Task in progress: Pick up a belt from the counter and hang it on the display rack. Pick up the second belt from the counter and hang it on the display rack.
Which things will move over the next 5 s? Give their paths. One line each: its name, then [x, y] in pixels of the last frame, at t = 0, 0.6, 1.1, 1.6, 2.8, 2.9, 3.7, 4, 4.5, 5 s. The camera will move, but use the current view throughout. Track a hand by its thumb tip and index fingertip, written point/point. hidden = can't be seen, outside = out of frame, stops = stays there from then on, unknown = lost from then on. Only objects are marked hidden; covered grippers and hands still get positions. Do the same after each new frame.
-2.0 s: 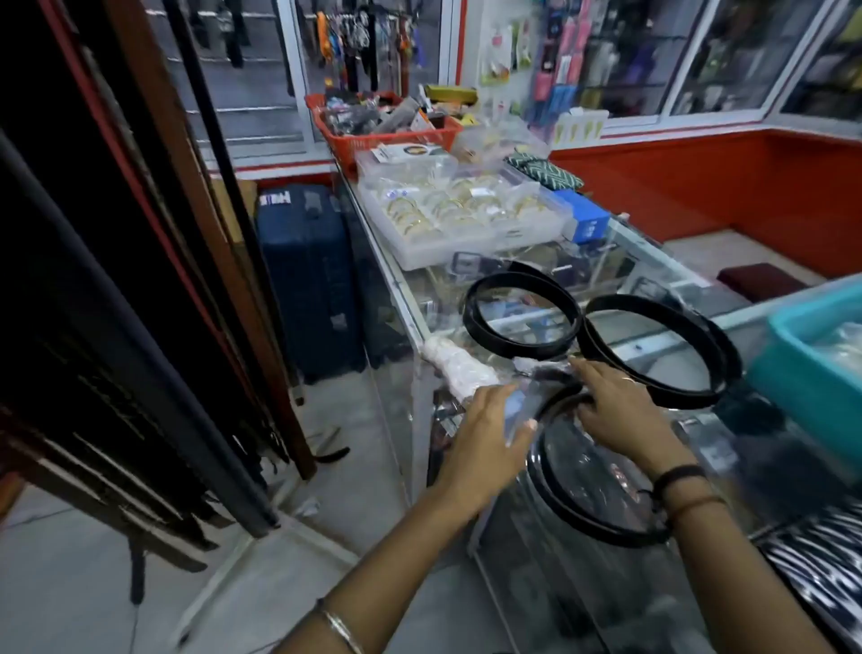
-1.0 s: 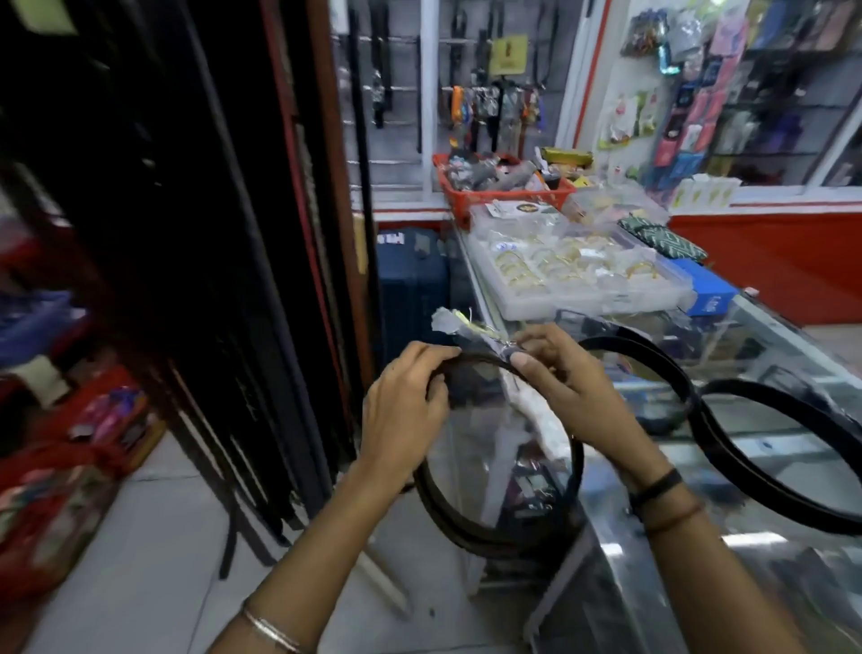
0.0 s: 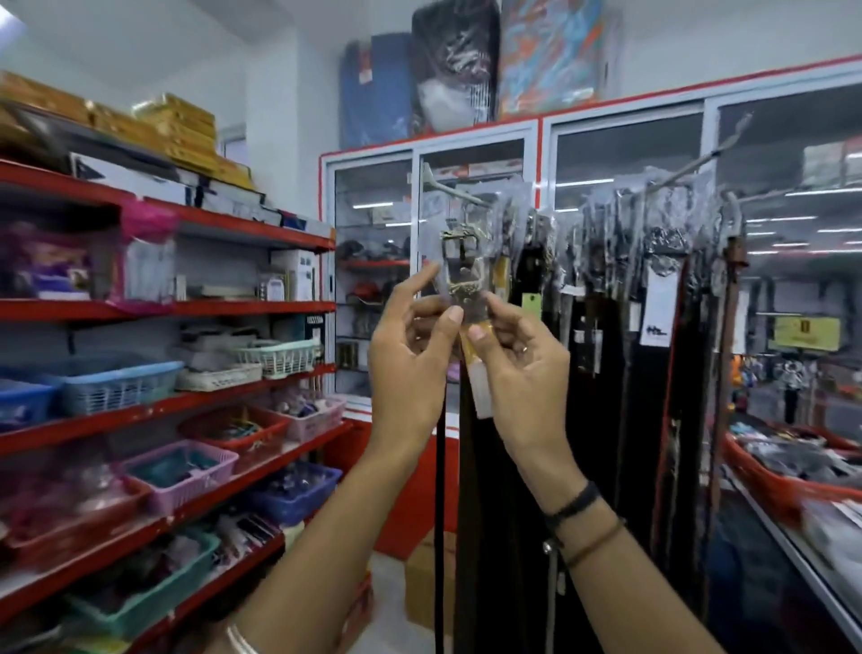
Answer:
dark brown belt with yellow-white tag: [451, 425] [421, 339] [428, 359] [535, 345] stops
black belt with white tag: hidden hidden hidden hidden outside outside outside outside [853, 600] [775, 421]
left hand: [456, 306]/[442, 263] [417, 204]/[416, 183] [423, 237]/[423, 217] [496, 329]/[507, 311] outside outside outside outside [826, 441]/[828, 425] [774, 246]/[791, 188]
right hand: [471, 324]/[482, 292] [434, 217]/[449, 185] [439, 248]/[455, 216] [556, 331]/[553, 295] outside outside outside outside outside [787, 282]/[838, 224]

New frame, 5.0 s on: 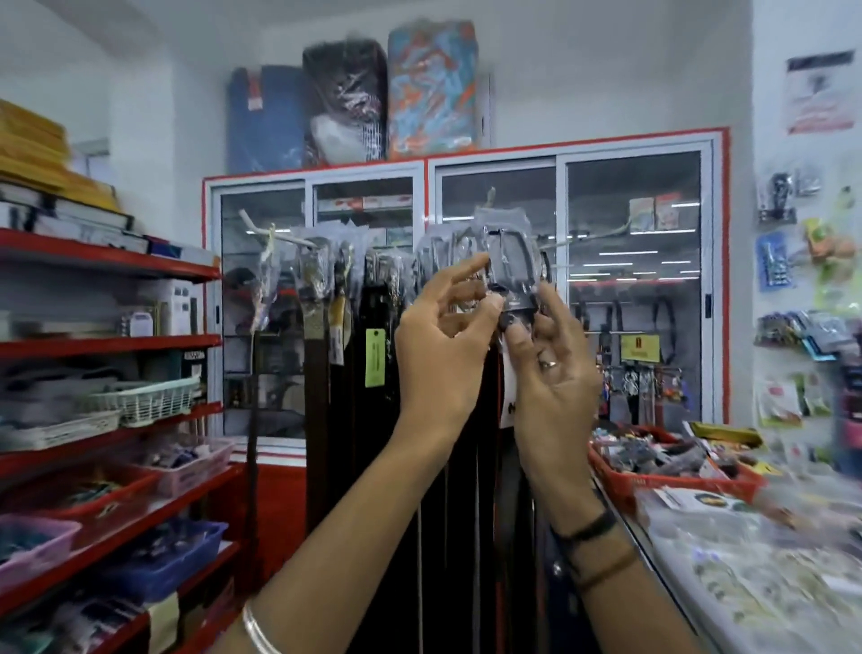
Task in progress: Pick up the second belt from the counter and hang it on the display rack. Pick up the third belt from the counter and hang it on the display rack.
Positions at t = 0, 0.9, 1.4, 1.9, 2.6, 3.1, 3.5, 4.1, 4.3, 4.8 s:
black belt with white tag: [509, 438] [494, 408] [482, 481] stops
black belt with yellow-labelled buckle: outside outside outside outside outside outside outside [634, 618] [571, 525] [519, 403]
left hand: [498, 296]/[497, 252] [473, 257]/[468, 229] [470, 300]/[474, 269] [780, 573]/[793, 543] outside outside outside/[843, 653] [588, 445]/[589, 456] [538, 373]/[541, 372] [499, 236]/[496, 194]
right hand: [510, 325]/[542, 278] [488, 276]/[512, 244] [506, 329]/[513, 294] outside/[859, 553] outside outside outside [615, 516]/[614, 464] [560, 415]/[581, 371] [517, 274]/[537, 236]

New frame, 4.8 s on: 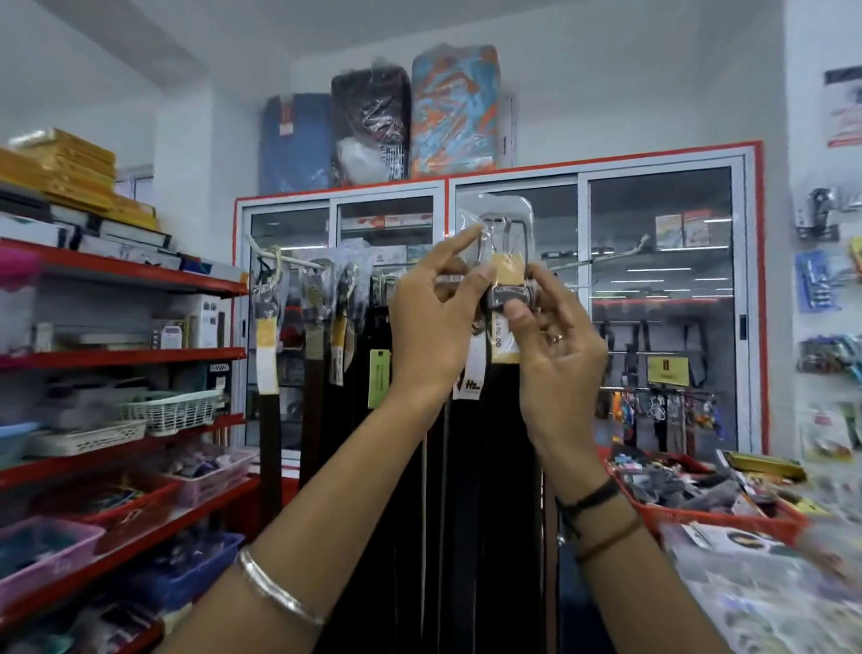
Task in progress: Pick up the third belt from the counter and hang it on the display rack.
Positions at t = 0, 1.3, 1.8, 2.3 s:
black belt with yellow-labelled buckle: [506, 438] [470, 452] stops
left hand: [491, 262]/[488, 220] [466, 327]/[468, 273] [422, 333]/[433, 300] [261, 331]/[262, 288]
right hand: [510, 300]/[532, 262] [484, 339]/[494, 291] [475, 364]/[486, 321] [268, 435]/[263, 381]

